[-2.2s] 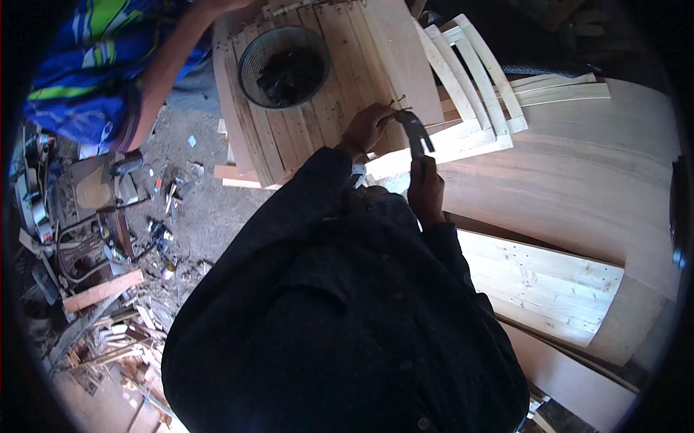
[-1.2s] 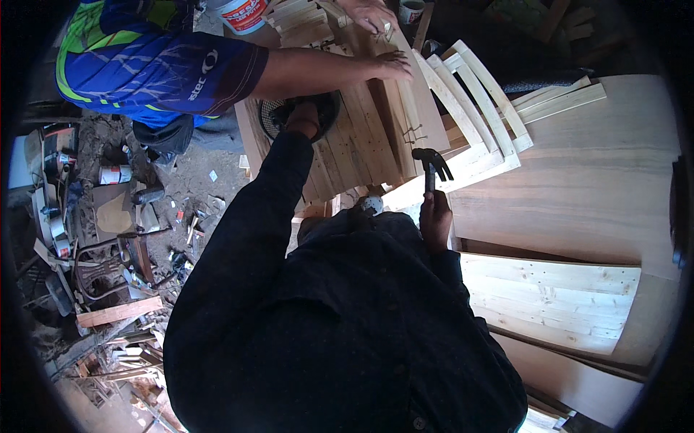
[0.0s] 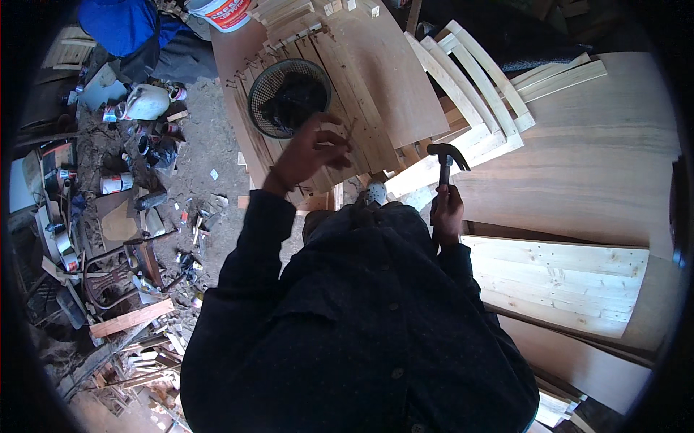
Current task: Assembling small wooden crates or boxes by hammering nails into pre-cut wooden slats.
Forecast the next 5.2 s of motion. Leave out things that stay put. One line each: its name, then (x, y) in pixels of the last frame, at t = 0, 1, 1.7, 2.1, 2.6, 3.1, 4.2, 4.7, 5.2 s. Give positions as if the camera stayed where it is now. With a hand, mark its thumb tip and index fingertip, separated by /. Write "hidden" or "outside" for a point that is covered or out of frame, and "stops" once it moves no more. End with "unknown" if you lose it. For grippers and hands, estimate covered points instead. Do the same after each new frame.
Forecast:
claw hammer: (445, 171) (429, 162) (394, 127) (400, 133) (412, 117) (426, 103) (406, 138) (446, 217) (439, 220)
metal nail: (349, 132) (367, 122) stops
left hand: (341, 146)/(343, 127) (371, 121)/(369, 119) (375, 126)/(376, 120) (375, 126)/(375, 120) (379, 127)/(379, 120) (370, 125)/(374, 113) (361, 120)/(366, 106) (317, 109)/(322, 99) (304, 111)/(297, 103)
right hand: (443, 185)/(436, 192) (430, 179)/(427, 187) (399, 145)/(404, 146) (403, 149)/(411, 147) (414, 135)/(415, 137) (421, 129)/(423, 128) (414, 157)/(420, 156) (447, 226)/(449, 229) (438, 226)/(440, 231)

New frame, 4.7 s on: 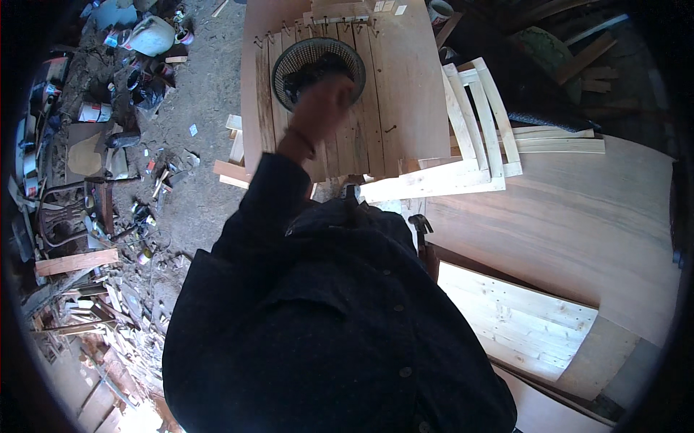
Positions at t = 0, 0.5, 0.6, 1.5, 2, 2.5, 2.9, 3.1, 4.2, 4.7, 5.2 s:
claw hammer: (421, 236) (409, 236) (410, 237) (411, 233) (411, 236) (407, 237) (408, 235) (410, 233) (412, 160) (426, 163) (437, 171)
metal nail: hidden hidden hidden (364, 110) (379, 140) (380, 141) (381, 137) (379, 137) (389, 138) stops
left hand: (342, 99)/(350, 90) (318, 94)/(313, 84) (317, 94)/(312, 85) (354, 108)/(357, 101) (368, 140)/(374, 135) (376, 143)/(378, 138) (381, 137)/(381, 134) (380, 136)/(381, 133) (385, 141)/(387, 136) (386, 141)/(387, 137) (368, 122)/(373, 115)
right hand: (420, 245)/(421, 247) (407, 242)/(407, 247) (409, 242)/(408, 250) (410, 238)/(410, 247) (411, 242)/(409, 251) (406, 244)/(405, 253) (407, 242)/(406, 252) (410, 238)/(408, 247) (414, 177)/(419, 174) (420, 176)/(422, 174) (434, 188)/(433, 186)

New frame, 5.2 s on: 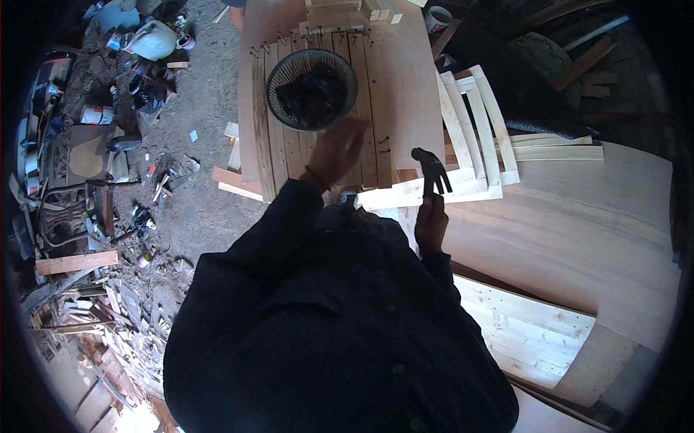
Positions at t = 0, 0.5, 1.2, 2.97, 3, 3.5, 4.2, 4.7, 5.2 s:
claw hammer: (429, 181) (421, 198) (426, 203) (389, 154) (389, 153) (397, 148) (401, 179) (418, 189) (429, 192)
left hand: (360, 133)/(364, 126) (313, 98)/(307, 88) (359, 137)/(363, 133) (370, 139)/(372, 134) (370, 139)/(372, 134) (365, 139)/(369, 135) (333, 105)/(337, 98) (308, 102)/(304, 94) (326, 153)/(330, 147)
right hand: (426, 197)/(426, 196) (419, 212)/(414, 216) (423, 217)/(417, 221) (395, 173)/(398, 172) (394, 173)/(398, 171) (395, 167)/(397, 167) (401, 194)/(401, 194) (416, 208)/(412, 209) (426, 208)/(417, 210)

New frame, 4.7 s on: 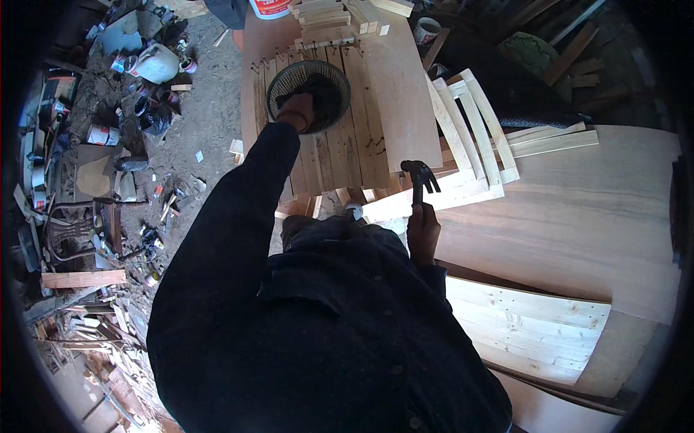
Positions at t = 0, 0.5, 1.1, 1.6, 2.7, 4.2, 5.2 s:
claw hammer: (418, 187) (429, 190) (417, 193) (410, 182) (407, 178) (414, 181) (393, 173)
metal nail: hidden (327, 160) (368, 155) stops
left hand: (308, 113)/(305, 106) (326, 155)/(329, 149) (369, 154)/(369, 151) (369, 152)/(370, 148) (322, 108)/(320, 105) (341, 147)/(339, 139) (344, 146)/(341, 138)
right hand: (417, 205)/(414, 207) (428, 205)/(419, 209) (417, 208)/(412, 213) (410, 198)/(407, 201) (409, 197)/(409, 197) (414, 198)/(412, 200) (395, 190)/(395, 190)

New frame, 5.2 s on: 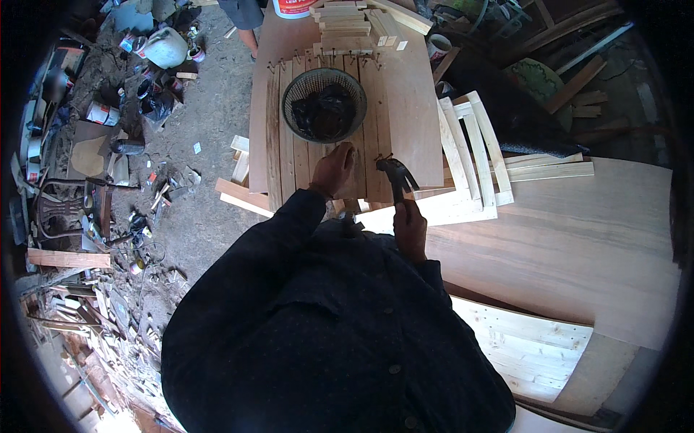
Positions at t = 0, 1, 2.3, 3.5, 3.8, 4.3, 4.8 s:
claw hammer: (398, 188) (376, 170) (393, 195) (416, 200) (416, 209) stops
black plastic bag: (324, 111) (324, 111) (324, 111) (332, 122) (335, 121) (340, 113) (337, 110)
left hand: (352, 156)/(350, 147) (356, 157)/(357, 151) (338, 118)/(336, 109) (321, 121)/(322, 113) (320, 124)/(320, 115) (333, 116)/(330, 108) (331, 111)/(328, 104)
right hand: (398, 205)/(398, 204) (377, 185)/(382, 182) (391, 208)/(384, 213) (414, 215)/(403, 218) (412, 220)/(401, 225) stops

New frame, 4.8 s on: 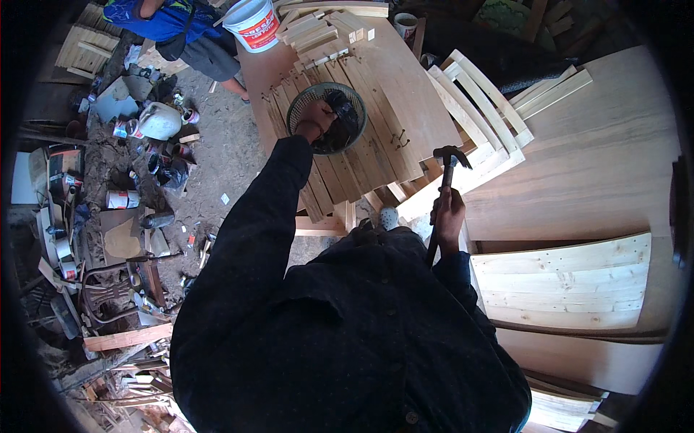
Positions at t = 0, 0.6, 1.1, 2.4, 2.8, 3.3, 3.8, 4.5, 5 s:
claw hammer: (448, 174) (450, 173) (445, 172) (446, 174) (429, 177) (415, 170) (394, 163) (412, 169) (412, 169)
round mesh basket: (326, 118) (326, 118) (326, 118) (326, 118) (326, 118) (326, 118) (326, 118) (313, 99) (314, 99)
black plastic bag: (339, 113) (342, 118) (333, 116) (329, 124) (329, 124) (329, 124) (329, 124) (317, 105) (323, 102)
left hand: (335, 116)/(329, 111) (342, 108)/(337, 102) (339, 108)/(336, 103) (367, 148)/(368, 146) (370, 147)/(373, 144) (375, 147)/(377, 143) (376, 152)/(377, 147) (306, 128)/(312, 128) (313, 114)/(311, 112)
right hand: (448, 186)/(439, 193) (449, 184)/(440, 190) (446, 182)/(436, 188) (445, 185)/(439, 191) (432, 189)/(427, 195) (417, 184)/(418, 183) (401, 182)/(405, 177) (415, 185)/(415, 185) (414, 186)/(413, 186)

